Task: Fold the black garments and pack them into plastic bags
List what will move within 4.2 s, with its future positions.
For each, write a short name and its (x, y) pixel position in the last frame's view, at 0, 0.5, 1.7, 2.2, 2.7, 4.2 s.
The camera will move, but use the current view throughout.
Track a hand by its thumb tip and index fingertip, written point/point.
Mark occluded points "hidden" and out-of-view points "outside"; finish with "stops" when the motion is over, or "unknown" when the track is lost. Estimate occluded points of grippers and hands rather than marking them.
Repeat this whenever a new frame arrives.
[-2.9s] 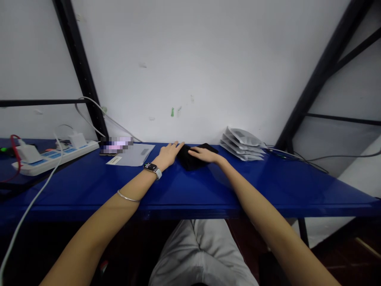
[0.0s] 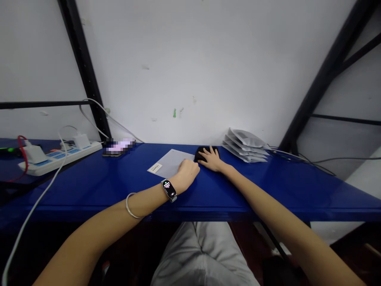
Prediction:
black garment: (205, 154) (207, 154) (194, 160) (197, 154) (191, 156) (193, 153)
frosted plastic zip bag: (173, 164) (171, 165) (170, 158) (175, 157) (175, 158) (191, 147)
left hand: (191, 170)/(193, 174) (191, 170)/(192, 174) (185, 152)/(189, 153) (187, 152)/(192, 153) (184, 150)/(187, 151) (184, 161)/(185, 156)
right hand: (198, 161)/(199, 152) (203, 158)/(200, 154) (192, 169)/(185, 157) (184, 161)/(182, 156) (185, 162)/(182, 158) (187, 155)/(183, 150)

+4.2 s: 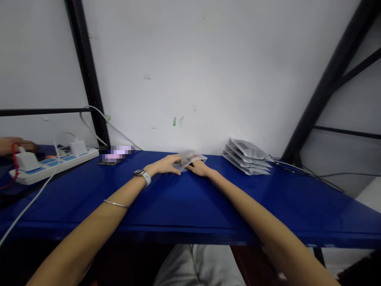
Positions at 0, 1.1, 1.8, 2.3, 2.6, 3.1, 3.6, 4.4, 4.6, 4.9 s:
black garment: (192, 163) (191, 153) (193, 157) (187, 159) (186, 164) (184, 162) (185, 162) (190, 159) stops
left hand: (182, 172)/(184, 166) (177, 166)/(179, 168) (173, 161)/(181, 162) (163, 163)/(173, 158) (182, 171)/(190, 161) (190, 170)/(196, 163) (178, 165)/(185, 164) (177, 168)/(178, 171) (176, 169)/(178, 172) (177, 172)/(179, 174)
right hand: (186, 165)/(182, 160) (179, 166)/(180, 167) (206, 163)/(204, 165) (203, 165)/(202, 166) (197, 170)/(194, 172) (205, 166)/(199, 157) (203, 166)/(202, 168) (204, 169)/(202, 172) (205, 170)/(202, 173) (206, 176)/(207, 174)

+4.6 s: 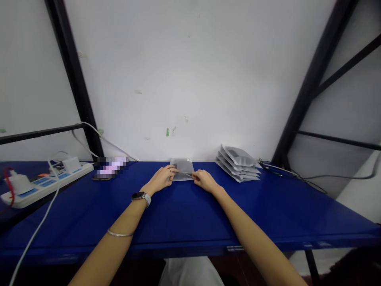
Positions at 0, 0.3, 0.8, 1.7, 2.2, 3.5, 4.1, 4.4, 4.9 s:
black garment: (182, 169) (183, 172) (180, 179) (185, 183) (186, 189) (188, 176) stops
frosted plastic zip bag: (182, 169) (183, 172) (180, 179) (185, 183) (186, 192) (188, 176) stops
left hand: (170, 181)/(171, 183) (170, 184)/(172, 186) (173, 179)/(180, 180) (179, 182)/(182, 179) (177, 180)/(181, 179) (184, 171)/(180, 164) (185, 171)/(186, 166) stops
right hand: (197, 180)/(195, 182) (198, 186)/(199, 184) (184, 178)/(181, 179) (191, 177)/(189, 177) (193, 180)/(191, 175) (199, 162)/(196, 163) (191, 171)/(193, 165) (193, 172)/(193, 166) (196, 172)/(191, 163)

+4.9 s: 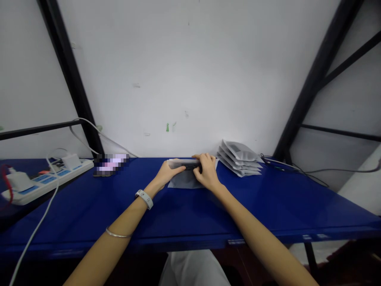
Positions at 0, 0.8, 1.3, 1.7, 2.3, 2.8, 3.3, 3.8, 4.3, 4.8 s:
black garment: (189, 173) (188, 175) (187, 176) (186, 175) (186, 177) (187, 179) (186, 179) (186, 191) (184, 187) (182, 188)
frosted plastic zip bag: (189, 174) (188, 175) (187, 177) (185, 175) (185, 178) (186, 179) (185, 179) (185, 191) (183, 187) (181, 188)
left hand: (186, 167)/(187, 163) (186, 168)/(177, 147) (185, 165)/(186, 162) (179, 160)/(178, 163) (183, 161)/(180, 166) (185, 163)/(181, 166) (184, 164)/(180, 166) (182, 169)/(180, 164) (183, 167)/(175, 156) (183, 166)/(176, 160)
right hand: (197, 167)/(192, 159) (193, 167)/(192, 167) (191, 166)/(189, 163) (192, 164)/(193, 160) (192, 164)/(190, 161) (195, 164)/(193, 163) (194, 164)/(193, 162) (185, 171)/(182, 168) stops

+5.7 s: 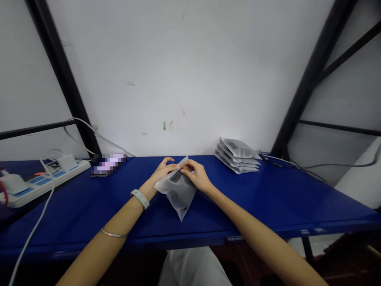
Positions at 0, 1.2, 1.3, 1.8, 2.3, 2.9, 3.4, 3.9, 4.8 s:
black garment: (179, 188) (178, 190) (179, 190) (179, 189) (184, 190) (187, 189) (187, 190) (187, 190) (191, 182)
frosted plastic zip bag: (178, 188) (177, 190) (178, 190) (178, 189) (183, 191) (187, 194) (187, 194) (187, 194) (191, 183)
left hand: (181, 165)/(173, 161) (179, 165)/(177, 162) (180, 166)/(176, 161) (180, 165)/(175, 160) (178, 167)/(182, 165) (180, 174)/(185, 174) (180, 175)/(185, 174) (179, 176)/(183, 172) (182, 177)/(180, 178)
right hand: (181, 170)/(181, 169) (179, 171)/(178, 167) (179, 171)/(178, 167) (180, 170)/(179, 167) (182, 172)/(180, 173) (181, 176)/(181, 173) (181, 177)/(180, 174) (181, 177)/(180, 176) (190, 167)/(190, 168)

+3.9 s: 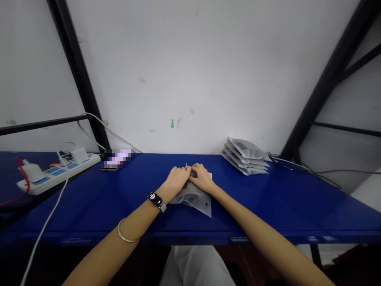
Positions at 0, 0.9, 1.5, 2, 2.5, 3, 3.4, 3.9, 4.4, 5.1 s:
black garment: (193, 188) (198, 181) (195, 176) (190, 174) (187, 174) stops
frosted plastic zip bag: (193, 192) (198, 182) (194, 176) (190, 174) (188, 174) stops
left hand: (185, 174)/(189, 170) (190, 176)/(187, 177) (192, 163)/(192, 165) (193, 161)/(193, 164) (194, 163)/(193, 167) (194, 164)/(194, 168) (194, 165)/(194, 169) stops
right hand: (187, 175)/(187, 174) (197, 166)/(197, 166) (194, 164)/(199, 171) (194, 164)/(197, 171) (194, 165)/(196, 172) (193, 165)/(197, 173) (194, 167)/(197, 174) (196, 168)/(198, 174) (192, 166)/(196, 175) (194, 169)/(196, 175)

